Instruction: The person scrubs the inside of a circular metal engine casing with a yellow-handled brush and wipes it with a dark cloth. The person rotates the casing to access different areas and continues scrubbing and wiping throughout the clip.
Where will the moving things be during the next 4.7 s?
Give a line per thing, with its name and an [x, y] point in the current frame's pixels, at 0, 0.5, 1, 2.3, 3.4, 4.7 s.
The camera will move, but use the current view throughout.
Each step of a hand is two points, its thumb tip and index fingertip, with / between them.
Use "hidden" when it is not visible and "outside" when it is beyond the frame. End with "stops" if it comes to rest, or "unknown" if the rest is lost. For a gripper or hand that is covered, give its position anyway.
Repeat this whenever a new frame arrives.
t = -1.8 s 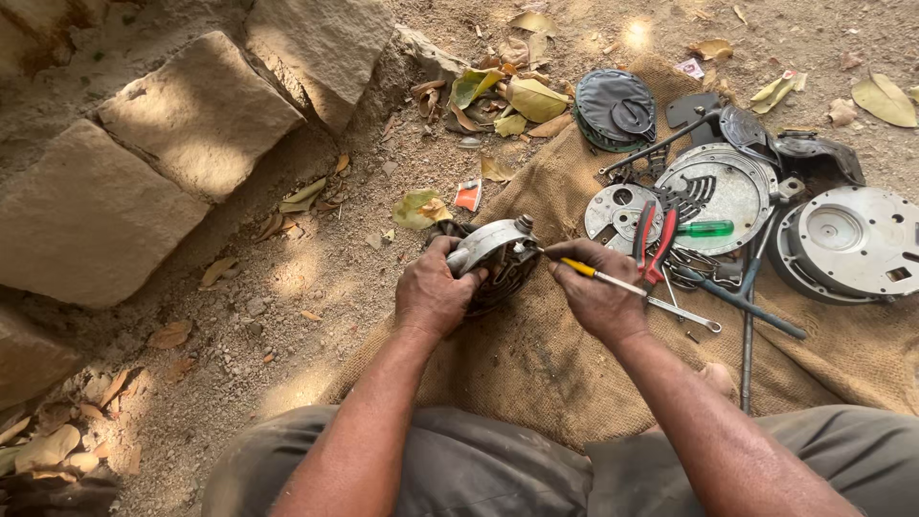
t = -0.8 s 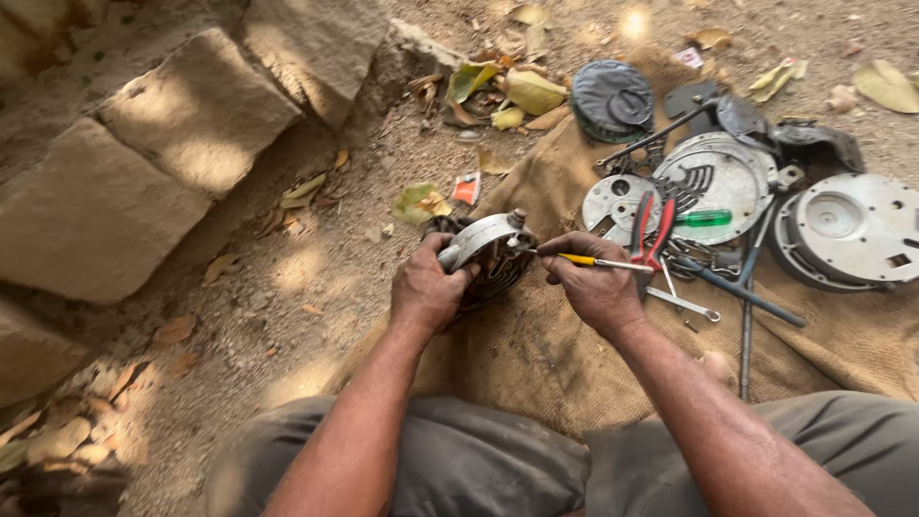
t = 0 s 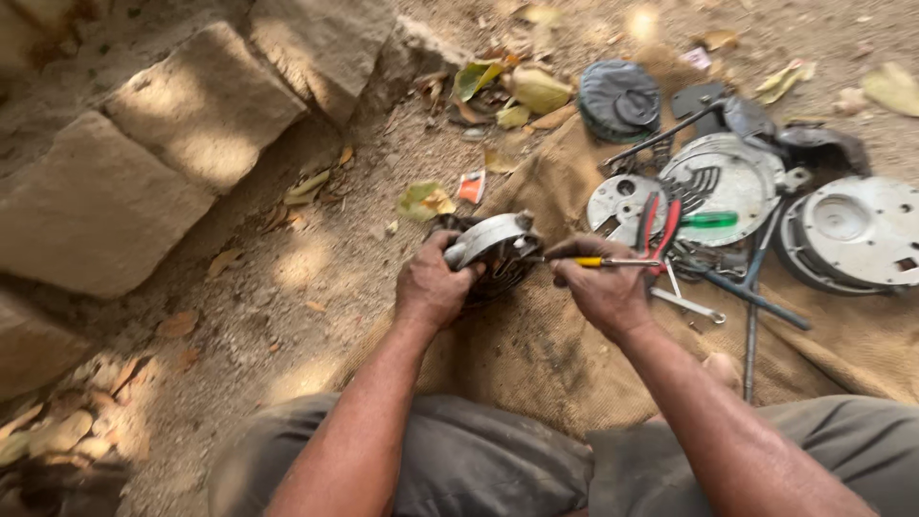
yellow-handled thin brush tool: [595, 261] [581, 264] [610, 249] [598, 239] [614, 247] [574, 286]
left hand: [476, 269]/[458, 243] [492, 273]/[471, 241] [510, 266]/[489, 241] [511, 263]/[491, 241] [503, 261]/[489, 241] [499, 260]/[489, 236]
right hand: [551, 259]/[544, 255] [553, 262]/[552, 261] [567, 248]/[562, 247] [556, 249]/[550, 247] [587, 232]/[581, 253] [564, 278]/[551, 276]

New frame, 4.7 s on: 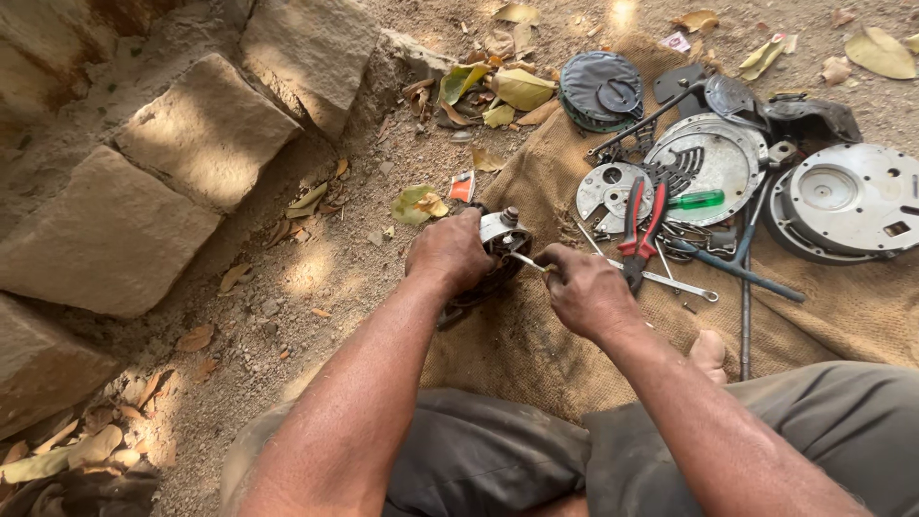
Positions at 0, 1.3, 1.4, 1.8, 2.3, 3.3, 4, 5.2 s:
yellow-handled thin brush tool: [563, 279] [550, 276] [549, 268] [562, 256] [559, 264] [554, 280] stops
right hand: [551, 272]/[541, 270] [530, 267]/[527, 262] [530, 265]/[525, 262] [539, 254]/[528, 245] [528, 305]/[521, 288] [524, 264]/[518, 269] [528, 265]/[531, 261] [525, 260]/[531, 269]

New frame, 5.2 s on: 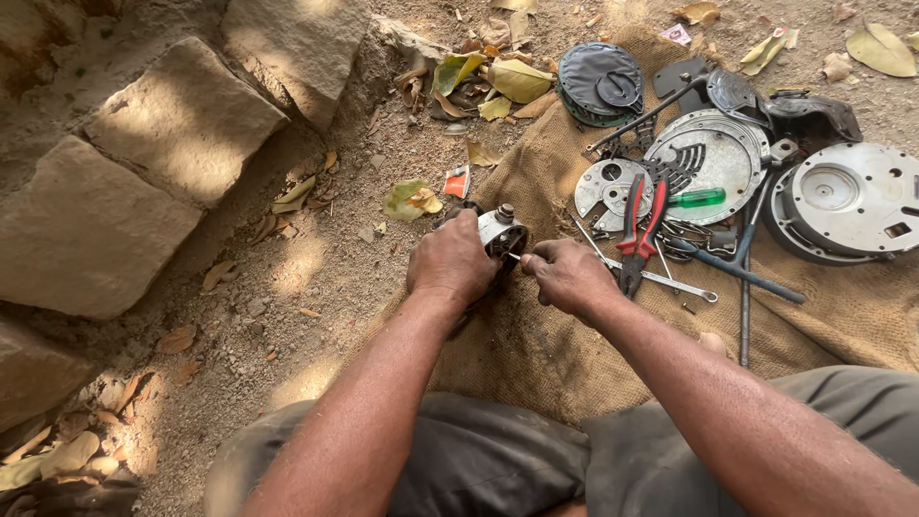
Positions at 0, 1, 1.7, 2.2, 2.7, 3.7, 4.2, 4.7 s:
yellow-handled thin brush tool: [553, 271] [583, 269] [555, 271] [576, 279] [556, 279] [565, 266] [556, 271] [570, 269]
right hand: [522, 258]/[528, 267] [511, 252]/[521, 238] [521, 257]/[525, 276] [521, 259]/[533, 262] [525, 262]/[530, 285] [535, 252]/[540, 263] stops

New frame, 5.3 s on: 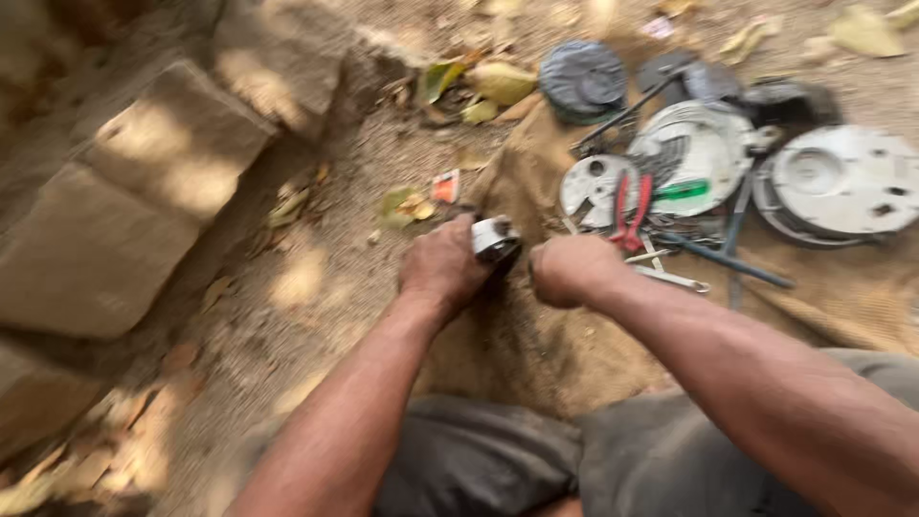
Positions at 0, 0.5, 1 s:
yellow-handled thin brush tool: [597, 264] [572, 271] [586, 243]
right hand: [539, 270]/[550, 275] [527, 250]/[536, 259] [550, 259]/[549, 264]

